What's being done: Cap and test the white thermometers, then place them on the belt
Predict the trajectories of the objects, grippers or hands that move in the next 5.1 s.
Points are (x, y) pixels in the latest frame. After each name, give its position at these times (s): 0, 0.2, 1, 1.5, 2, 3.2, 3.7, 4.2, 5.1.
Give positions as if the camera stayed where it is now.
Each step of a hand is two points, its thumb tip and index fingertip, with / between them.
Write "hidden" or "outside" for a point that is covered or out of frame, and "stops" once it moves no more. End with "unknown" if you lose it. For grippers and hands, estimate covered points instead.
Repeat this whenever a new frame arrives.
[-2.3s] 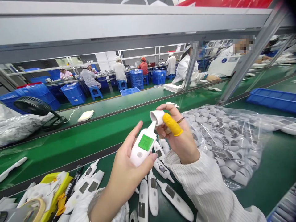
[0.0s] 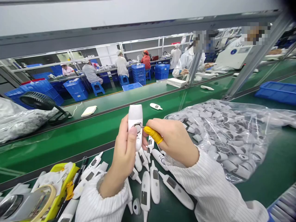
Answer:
white digital thermometer: (136, 129) (135, 131) (134, 135) (139, 133) (146, 130) (116, 122) (70, 144) stops
white digital thermometer: (156, 106) (156, 106) (156, 106) (156, 106) (156, 106) (156, 106) (156, 106) (94, 124) (151, 143)
white probe cap: (136, 112) (138, 113) (137, 116) (141, 116) (148, 116) (121, 117) (76, 137) stops
small wooden-handled pry tool: (144, 128) (143, 130) (163, 142) (158, 130) (160, 130) hidden hidden hidden (177, 133)
left hand: (135, 124)/(138, 117) (135, 124)/(139, 123) (140, 139)/(141, 114) (143, 140)/(139, 113) (144, 139)/(141, 113) (127, 125)/(123, 118) (115, 121)/(115, 119) (118, 116)/(116, 115) (160, 148)/(144, 117)
right hand: (151, 129)/(152, 136) (147, 129)/(150, 138) (153, 134)/(144, 133) (134, 138)/(147, 127) (134, 134)/(146, 126) unknown

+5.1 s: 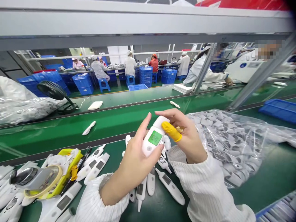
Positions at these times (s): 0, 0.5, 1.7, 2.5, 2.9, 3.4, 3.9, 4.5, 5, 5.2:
white digital thermometer: (154, 139) (153, 134) hidden (164, 121) (160, 126) (154, 121) (147, 133) (146, 129) (155, 127) (151, 127)
white probe cap: (161, 122) (158, 121) hidden (142, 111) (145, 113) (145, 112) (150, 119) (146, 114) (150, 116) (148, 115)
small wooden-handled pry tool: (179, 129) (172, 129) (160, 123) (149, 127) (148, 130) (146, 127) (149, 135) (156, 142) (163, 126) (161, 127)
right hand: (159, 122)/(157, 115) (154, 121)/(150, 116) (161, 121)/(158, 122) (153, 129)/(153, 135) (149, 131)/(149, 135) (148, 127)/(149, 133) (149, 129)/(142, 131) (150, 133)/(147, 133) (144, 135)/(148, 126) (141, 133)/(152, 129)

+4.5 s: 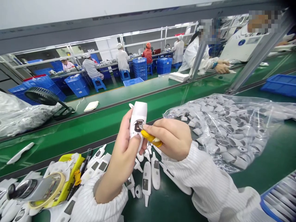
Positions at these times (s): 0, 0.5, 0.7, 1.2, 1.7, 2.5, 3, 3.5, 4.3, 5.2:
white digital thermometer: (137, 128) (144, 124) (141, 124) (140, 126) (140, 119) (126, 112) stops
white digital thermometer: (131, 106) (131, 106) (131, 106) (131, 106) (131, 106) (107, 112) (108, 106) (117, 111) (155, 129) (158, 127)
white probe cap: (140, 109) (145, 110) (142, 110) (141, 109) (144, 107) (128, 108) stops
white probe cap: hidden hidden hidden hidden hidden hidden hidden (169, 94) (164, 110) (163, 112)
small wooden-handled pry tool: (153, 139) (159, 121) (158, 121) (167, 113) hidden hidden hidden (175, 111) (187, 116) (184, 116)
left hand: (141, 131)/(136, 108) (143, 134)/(139, 107) (141, 133)/(137, 107) (142, 132)/(136, 108) (143, 126)/(138, 105) (117, 113)/(112, 113) (110, 105)/(108, 106) (116, 104)/(122, 103) (166, 133)/(151, 108) (163, 131)/(153, 136)
right hand: (145, 130)/(142, 131) (137, 134)/(144, 122) (135, 131)/(148, 125) (170, 114)/(166, 112) (178, 120)/(181, 117) (180, 120)/(177, 118) (177, 120)/(174, 115) (175, 88)/(166, 91) (164, 110)/(158, 100) (163, 109)/(157, 103)

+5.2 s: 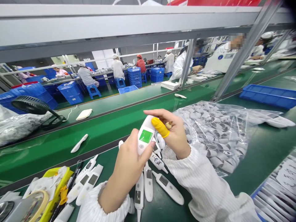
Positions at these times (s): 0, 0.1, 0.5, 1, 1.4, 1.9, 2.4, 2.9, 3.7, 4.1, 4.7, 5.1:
white digital thermometer: (146, 136) (145, 136) (137, 129) (132, 131) (132, 135) (139, 136) (138, 133) (134, 132) (133, 125) (118, 131) (96, 141) (96, 141)
white digital thermometer: (180, 96) (180, 96) (180, 96) (180, 96) (180, 96) (180, 96) (180, 96) (180, 96) (180, 96) (180, 96) (160, 99) (158, 96)
white probe cap: (151, 121) (150, 121) (143, 115) (132, 114) (138, 117) (143, 118) (141, 115) (134, 117) (139, 114) (120, 128) (101, 135) (101, 135)
small wooden-handled pry tool: (168, 125) (167, 125) (165, 125) (140, 129) (142, 133) (159, 138) (151, 131) (160, 130) hidden hidden hidden hidden
left hand: (152, 139)/(142, 144) (151, 139)/(142, 144) (143, 130)/(138, 126) (131, 127)/(134, 119) (131, 127)/(138, 125) (138, 142)/(143, 121) (139, 138)/(134, 115) (137, 135)/(133, 114) (132, 129)/(124, 111) (123, 130)/(119, 128) (149, 111)/(148, 107) (144, 108)/(142, 106)
right hand: (149, 119)/(145, 113) (148, 119)/(143, 114) (158, 115)/(152, 117) (144, 128)/(146, 134) (139, 131)/(140, 134) (147, 131)/(142, 130) (131, 137)/(141, 125) (142, 130)/(141, 121) (180, 131)/(177, 125) (179, 132)/(175, 127) (177, 138)/(171, 133) (178, 140)/(170, 132)

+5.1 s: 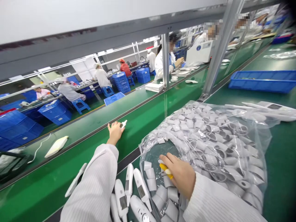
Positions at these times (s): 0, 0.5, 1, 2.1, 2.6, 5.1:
white digital thermometer: (122, 125) (43, 216) outside (97, 219) (104, 210) outside
white probe cap: hidden (153, 160) hidden (80, 219) (84, 213) outside
left hand: (125, 125)/(123, 123) (99, 163)/(101, 146) outside/(65, 221) outside outside outside
right hand: (170, 167)/(159, 158) (156, 163)/(149, 156) unknown

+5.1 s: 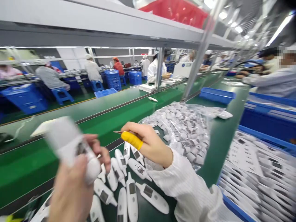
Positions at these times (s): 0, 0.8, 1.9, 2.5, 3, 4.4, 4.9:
white digital thermometer: (76, 150) (108, 151) (114, 141) (102, 146) (97, 132) outside outside
white digital thermometer: (153, 99) (153, 99) (153, 99) (153, 99) (153, 99) (100, 141) (111, 145)
white probe cap: (60, 131) (116, 129) (115, 126) (104, 125) (104, 119) (6, 171) (6, 171)
white probe cap: hidden hidden hidden hidden hidden (128, 113) (128, 121)
small wooden-handled pry tool: (122, 132) (116, 151) (125, 137) hidden hidden (131, 125) (138, 129)
left hand: (85, 151)/(94, 143) (105, 142)/(113, 128) (115, 155)/(108, 123) (103, 151)/(99, 121) (97, 136)/(87, 117) (93, 139)/(102, 143) (106, 150)/(112, 133)
right hand: (119, 136)/(121, 140) (114, 146)/(109, 148) (99, 154)/(117, 141) (149, 133)/(152, 130) (135, 117)/(137, 115) (124, 102)/(123, 110) (127, 114)/(125, 113)

